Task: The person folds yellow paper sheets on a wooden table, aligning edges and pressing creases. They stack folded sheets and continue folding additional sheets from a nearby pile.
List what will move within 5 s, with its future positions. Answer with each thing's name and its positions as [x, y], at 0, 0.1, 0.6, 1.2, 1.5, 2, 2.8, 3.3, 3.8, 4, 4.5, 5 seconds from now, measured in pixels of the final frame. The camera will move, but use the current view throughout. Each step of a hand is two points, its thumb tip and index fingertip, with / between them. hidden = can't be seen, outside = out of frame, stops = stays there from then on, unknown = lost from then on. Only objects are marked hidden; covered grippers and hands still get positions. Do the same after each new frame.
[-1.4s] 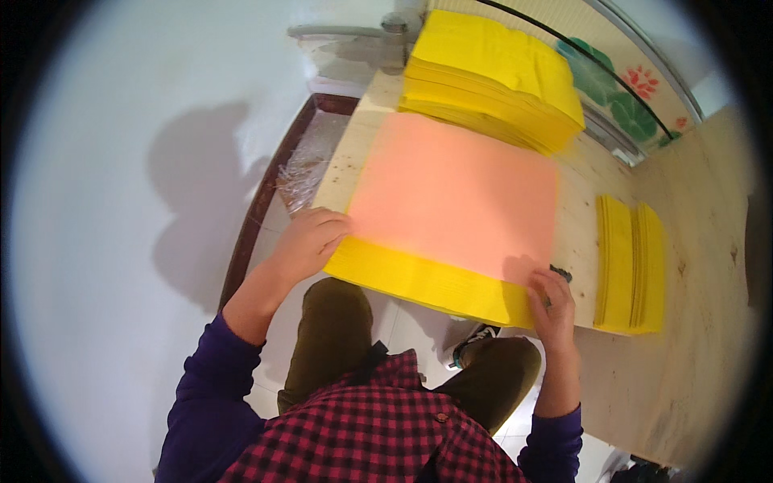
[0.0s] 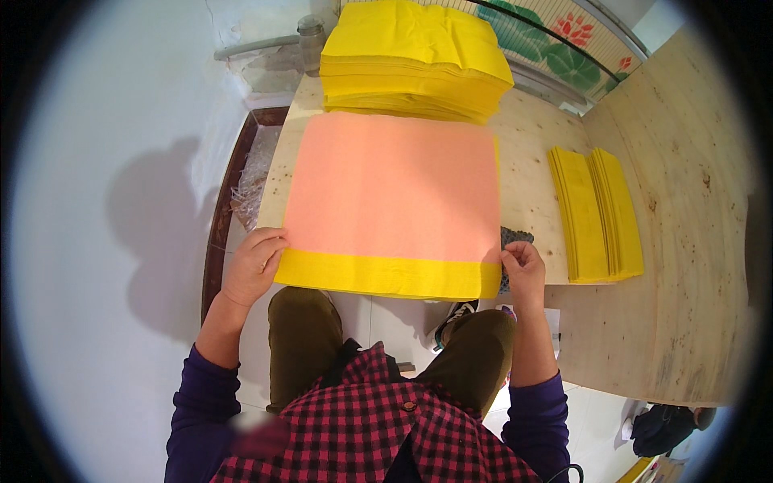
left hand: [279, 250]/[284, 243] [279, 250]/[284, 243] [278, 251]/[284, 243] [280, 251]/[285, 243] [283, 251]/[289, 243] [281, 254]/[288, 245] [272, 223]/[272, 204] [301, 170]/[297, 162] [278, 173]/[293, 168] [278, 178]/[293, 171] [266, 205]/[279, 191] [277, 262]/[280, 248]
right hand: [503, 252]/[505, 248] [504, 252]/[504, 248] [501, 263]/[503, 255] [496, 264]/[497, 259] [498, 261]/[500, 259] [501, 266]/[503, 264] [506, 248]/[511, 231] [493, 210]/[502, 196] [522, 207]/[512, 203] [521, 206]/[506, 202] [524, 217]/[512, 212] [534, 250]/[521, 234]

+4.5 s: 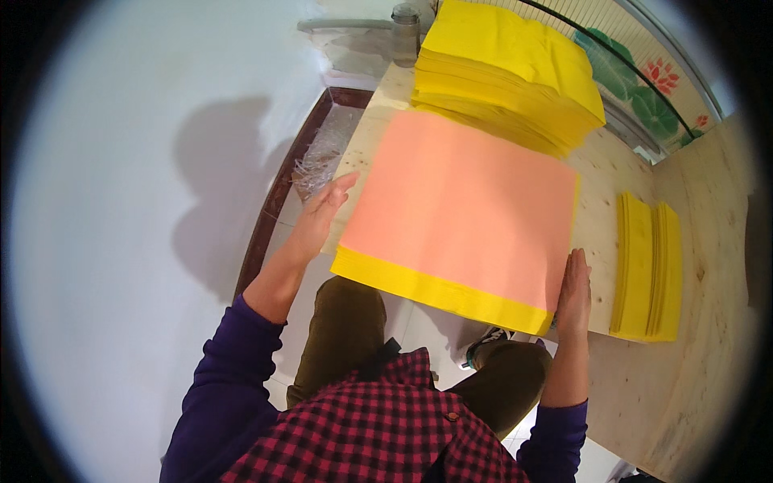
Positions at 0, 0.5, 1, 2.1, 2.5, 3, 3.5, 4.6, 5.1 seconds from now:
left hand: [338, 190]/[353, 177] [338, 249]/[344, 236] [340, 242]/[345, 237] [368, 170]/[371, 158] [374, 178]/[374, 156] [375, 187]/[374, 158] [373, 188]/[374, 159] [372, 186]/[374, 161] [373, 167]/[375, 151]
right hand: [588, 260]/[576, 251] [589, 296]/[579, 275] unknown

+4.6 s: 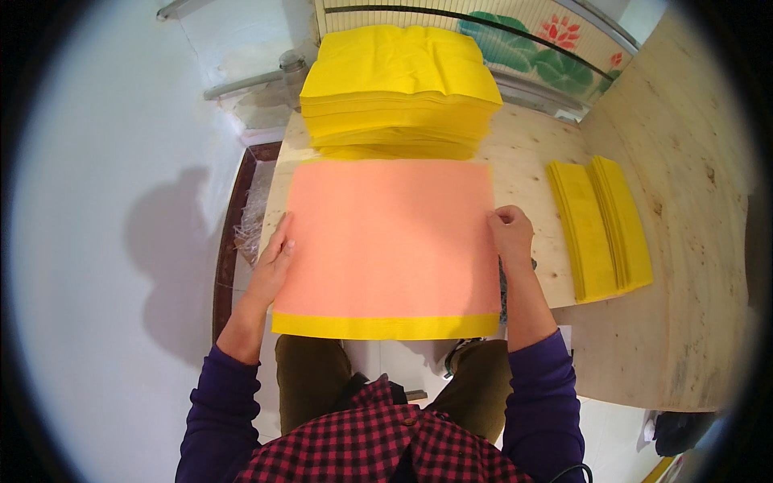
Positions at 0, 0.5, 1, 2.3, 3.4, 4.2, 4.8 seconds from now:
bunch of yellow paper sheets: [385, 327] [385, 327] [385, 327] [385, 327] [410, 339] [417, 320] [418, 308]
left hand: [292, 242]/[289, 216] [286, 225]/[289, 207] [282, 230]/[281, 204] [446, 307]/[462, 282] [445, 328]/[461, 290] [444, 331]/[453, 301] [444, 312]/[433, 306]
right hand: [491, 213]/[494, 216] [497, 205]/[497, 197] [523, 232]/[514, 224] [471, 330]/[484, 296] [474, 333]/[481, 294] [481, 308]/[485, 296] [515, 295]/[520, 285]

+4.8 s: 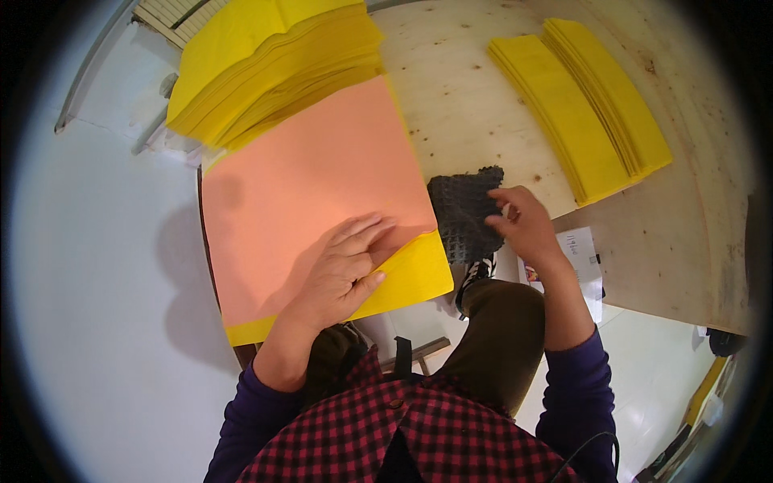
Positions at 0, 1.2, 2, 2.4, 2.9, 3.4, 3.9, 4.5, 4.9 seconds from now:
left hand: [384, 276]/[372, 270] [383, 277]/[382, 261] [393, 305]/[395, 246] [388, 307]/[394, 248] [379, 290]/[391, 251] [380, 281]/[392, 255] [383, 290]/[391, 252] [377, 282]/[391, 256] [377, 284]/[390, 257]
right hand: [489, 219]/[491, 204] [445, 267]/[443, 256] [430, 247]/[436, 241] [426, 237]/[433, 234] [429, 227]/[436, 226] [447, 276]/[444, 263] [435, 263]/[436, 253] [446, 265]/[450, 251] [441, 273]/[440, 261]

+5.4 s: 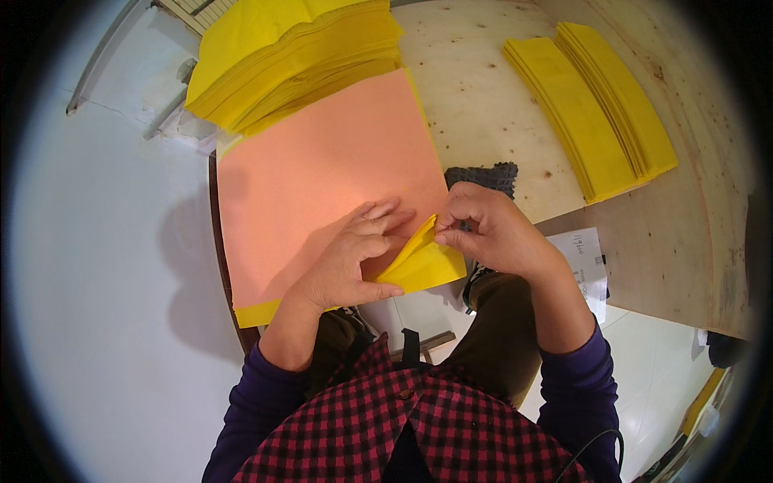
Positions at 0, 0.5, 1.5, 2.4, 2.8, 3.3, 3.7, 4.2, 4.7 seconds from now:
left hand: [398, 291]/[412, 240] [380, 273]/[401, 247] [390, 276]/[409, 239] [393, 267]/[404, 235] [392, 263]/[404, 234] [401, 274]/[405, 238] [388, 265]/[404, 234] stops
right hand: [441, 239]/[447, 228] [464, 238]/[462, 213] [514, 193]/[483, 163] [473, 234]/[467, 214] [454, 268]/[455, 254] [448, 251]/[456, 241] [460, 252]/[466, 240] [456, 261]/[459, 252] [469, 215]/[475, 203]

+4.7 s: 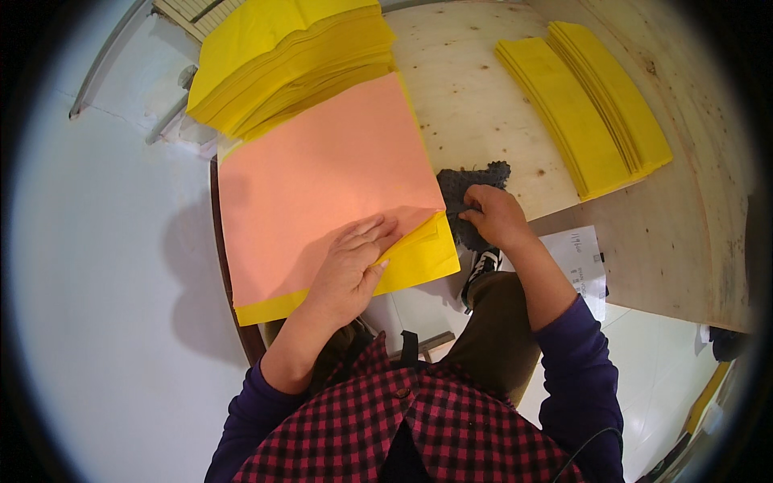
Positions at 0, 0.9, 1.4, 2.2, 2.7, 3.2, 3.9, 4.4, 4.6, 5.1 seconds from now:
pink paper sheet: [327, 187] [327, 187] [327, 187] [327, 187] [324, 183] [324, 177] [320, 170] [330, 168] stops
bunch of yellow paper sheets: [408, 243] [409, 247] [405, 242] [359, 270] [326, 275] [315, 252] [312, 240] [323, 237] [329, 237] [327, 232]
left hand: [382, 262]/[398, 232] [384, 262]/[395, 232] [387, 271]/[394, 237] [322, 291]/[323, 259] [254, 301]/[249, 282] [241, 278]/[243, 271] [231, 267]/[241, 263] [240, 262]/[248, 268] [250, 264]/[248, 278] [248, 259]/[244, 273]
right hand: [464, 215]/[469, 202] [446, 257]/[448, 243] [440, 237]/[444, 222] [443, 224]/[438, 215] [458, 222]/[451, 213] [461, 199]/[461, 198] [454, 181]/[451, 180] [447, 187]/[451, 183] [445, 190]/[450, 185] [445, 189]/[452, 172]

